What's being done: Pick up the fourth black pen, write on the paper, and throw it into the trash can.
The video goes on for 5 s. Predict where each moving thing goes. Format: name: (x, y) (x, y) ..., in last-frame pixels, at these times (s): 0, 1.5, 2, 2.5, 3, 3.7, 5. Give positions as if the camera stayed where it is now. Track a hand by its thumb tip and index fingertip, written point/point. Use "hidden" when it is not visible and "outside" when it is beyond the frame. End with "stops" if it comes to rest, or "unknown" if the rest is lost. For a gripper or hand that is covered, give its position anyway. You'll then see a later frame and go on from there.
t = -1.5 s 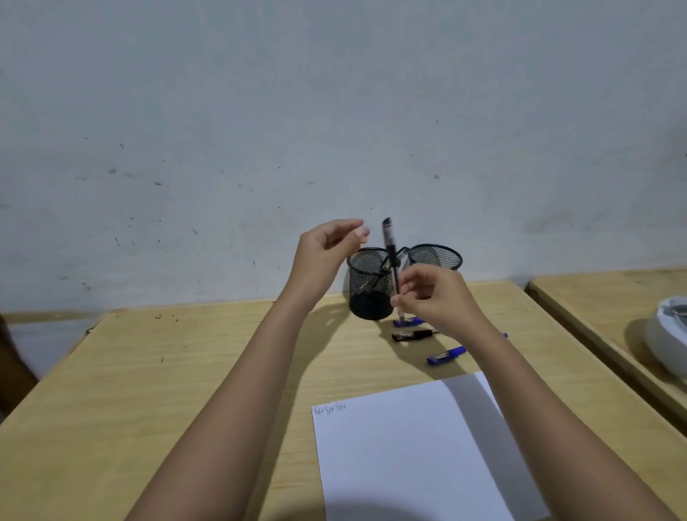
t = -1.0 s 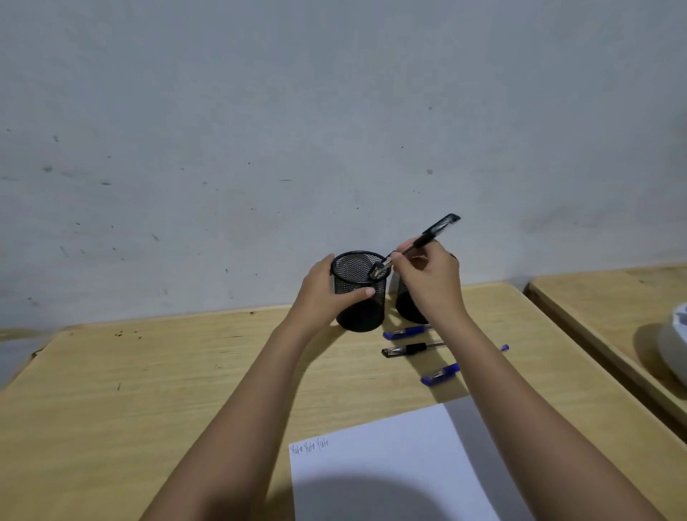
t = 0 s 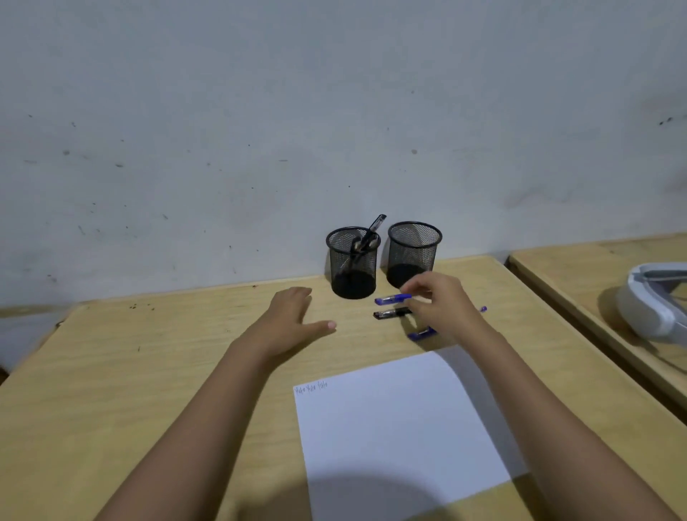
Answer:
black gel pen: (409, 310) (364, 298) (431, 288) (407, 304) (378, 332) (363, 343) (381, 348)
black and clear pen cap: (385, 315) (314, 303) (285, 315) (290, 322) (290, 329) stops
left hand: (340, 323)/(310, 303) (321, 306)/(327, 298) (287, 320)/(286, 315) (299, 323)/(297, 310) (331, 407)/(311, 351) (331, 408)/(313, 352) (324, 399)/(307, 353)
right hand: (410, 299)/(399, 294) (350, 295)/(348, 293) (396, 285)/(407, 281) (358, 312)/(363, 308) (328, 353)/(346, 347) (330, 374)/(339, 366) (323, 359)/(335, 352)

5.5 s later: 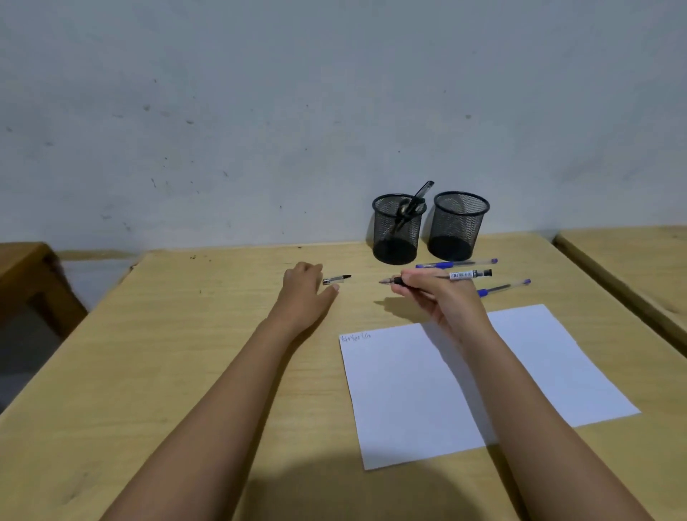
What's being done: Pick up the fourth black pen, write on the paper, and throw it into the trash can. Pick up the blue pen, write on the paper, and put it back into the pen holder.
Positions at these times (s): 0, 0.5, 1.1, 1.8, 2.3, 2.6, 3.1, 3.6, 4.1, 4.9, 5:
black gel pen: (438, 277) (448, 272) (477, 280) (499, 233) outside outside outside outside outside hidden hidden
black and clear pen cap: (335, 279) (369, 273) (412, 281) (443, 244) (680, 273) outside hidden hidden hidden hidden hidden
left hand: (335, 283)/(322, 275) (369, 285)/(371, 276) (406, 286)/(408, 274) (441, 248)/(441, 237) (631, 273)/(642, 280) outside outside outside outside (514, 313)/(488, 286) (447, 301)/(429, 275)
right hand: (405, 278)/(399, 276) (415, 267)/(414, 266) (440, 278)/(445, 275) (466, 236)/(473, 231) outside outside outside outside outside outside (600, 327)/(597, 302)

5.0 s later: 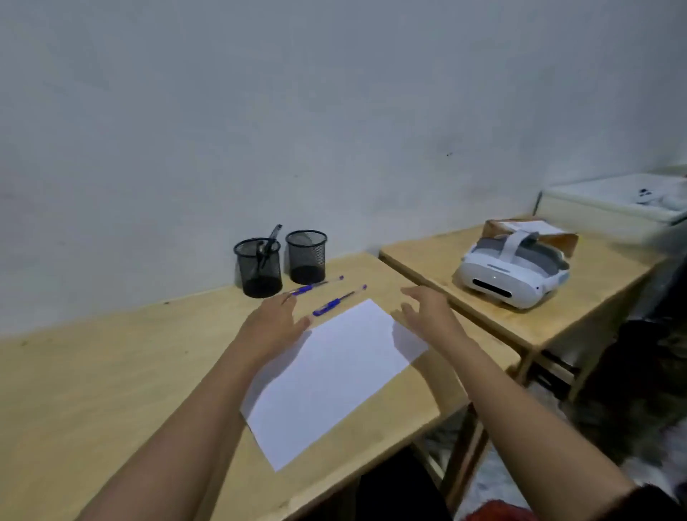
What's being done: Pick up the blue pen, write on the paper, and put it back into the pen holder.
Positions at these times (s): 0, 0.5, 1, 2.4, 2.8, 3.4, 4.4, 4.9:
blue gel pen: (340, 300) (327, 300) (270, 306) (282, 281) (310, 266) (325, 285) (289, 305) (281, 313)
blue and clear pen cap: (321, 310) (308, 308) (249, 310) (248, 299) (203, 294) (230, 329) stops
left hand: (310, 313)/(294, 298) (249, 335)/(232, 316) (247, 316)/(248, 307) (240, 303)/(247, 306) (192, 303)/(202, 303) (229, 325)/(233, 325) (252, 378)/(244, 350) (252, 374)/(240, 344)
right hand: (403, 304)/(400, 289) (316, 307)/(311, 305) (261, 310)/(255, 308) (269, 283)/(266, 284) (301, 263)/(303, 265) (303, 285)/(308, 286) (249, 329)/(264, 319) (255, 341)/(268, 331)

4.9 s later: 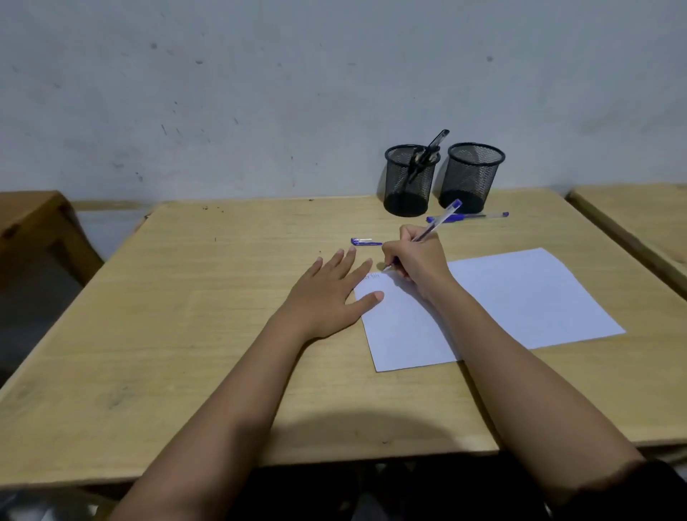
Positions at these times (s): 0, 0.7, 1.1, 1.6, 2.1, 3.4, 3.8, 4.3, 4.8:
blue gel pen: (423, 234) (422, 238) (423, 239) (426, 236) (425, 237) (481, 203) (515, 192) (557, 195) (518, 200)
blue and clear pen cap: (366, 242) (366, 242) (366, 242) (366, 242) (366, 242) (415, 210) (460, 193) (496, 197) (497, 159)
left hand: (377, 292)/(371, 256) (381, 296)/(374, 257) (382, 295)/(375, 256) (382, 295)/(375, 257) (382, 294)/(375, 257) (420, 216)/(422, 205) (457, 200)/(457, 191) (495, 205)/(498, 194) (499, 160)/(498, 145)
right hand: (387, 258)/(406, 251) (385, 261)/(404, 255) (386, 260)/(403, 256) (388, 261)/(399, 256) (390, 260)/(402, 254) (451, 200)/(449, 200) (480, 189)/(482, 183) (527, 191)/(521, 190) (518, 224)/(516, 210)

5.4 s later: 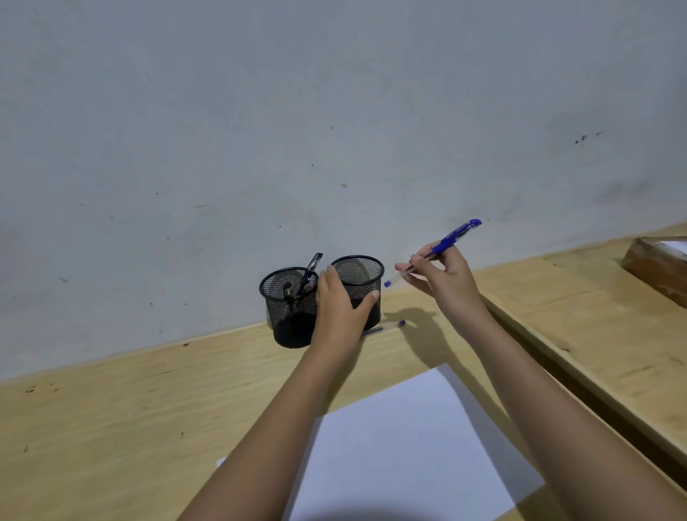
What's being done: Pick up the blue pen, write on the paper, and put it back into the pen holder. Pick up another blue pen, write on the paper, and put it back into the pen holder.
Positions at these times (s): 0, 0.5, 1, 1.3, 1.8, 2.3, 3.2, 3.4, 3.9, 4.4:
blue gel pen: (433, 254) (380, 263) (366, 284) stops
blue gel pen: (371, 332) (371, 332) (371, 332) (371, 332) (363, 333) (350, 351) (355, 334) (346, 338) (444, 309) (394, 337)
blue and clear pen cap: (468, 227) (399, 246) (382, 268) stops
blue and clear pen cap: (335, 342) (335, 342) (335, 342) (335, 342) (333, 347) (323, 358) (296, 355) (287, 366) (214, 387) (261, 390)
left hand: (377, 286)/(330, 261) (374, 282)/(328, 258) (375, 291)/(331, 263) (357, 351)/(339, 326) (333, 377)/(311, 369) (326, 359)/(326, 357) (290, 359)/(295, 346) (283, 371)/(288, 360) (204, 391)/(205, 388) (257, 386)/(259, 384)
right hand: (413, 254)/(417, 255) (373, 261)/(374, 259) (385, 280)/(389, 262) (377, 324)/(373, 314) (348, 340)/(342, 335) (344, 357)/(339, 354) (317, 349)/(317, 345) (311, 357)/(311, 353) (406, 313)/(409, 311) (346, 344)/(359, 349)

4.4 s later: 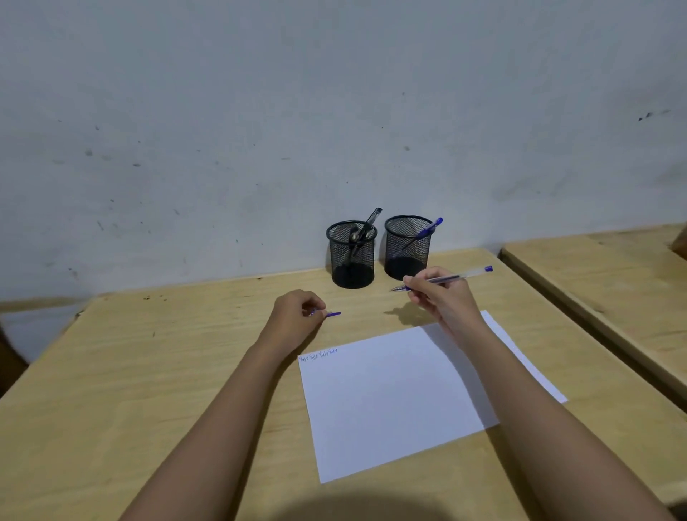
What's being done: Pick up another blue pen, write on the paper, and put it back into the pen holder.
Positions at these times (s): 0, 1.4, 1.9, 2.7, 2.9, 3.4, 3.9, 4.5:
blue gel pen: (443, 279) (373, 311) (374, 312) (376, 307) (376, 309) (381, 311) (385, 287) (419, 258)
blue and clear pen cap: (326, 314) (322, 313) (322, 313) (322, 313) (322, 313) (322, 313) (322, 313) (352, 275)
left hand: (323, 311)/(325, 309) (333, 383)/(322, 338) (332, 384)/(322, 338) (333, 384)/(322, 339) (333, 383)/(322, 339) (334, 382)/(322, 337) (314, 316)/(303, 303) (347, 284)/(352, 281)
right hand: (403, 279)/(415, 282) (339, 342)/(358, 333) (339, 340)/(358, 332) (341, 340)/(360, 331) (343, 339)/(361, 329) (344, 337)/(361, 332) (351, 297)/(348, 290) (390, 258)/(388, 256)

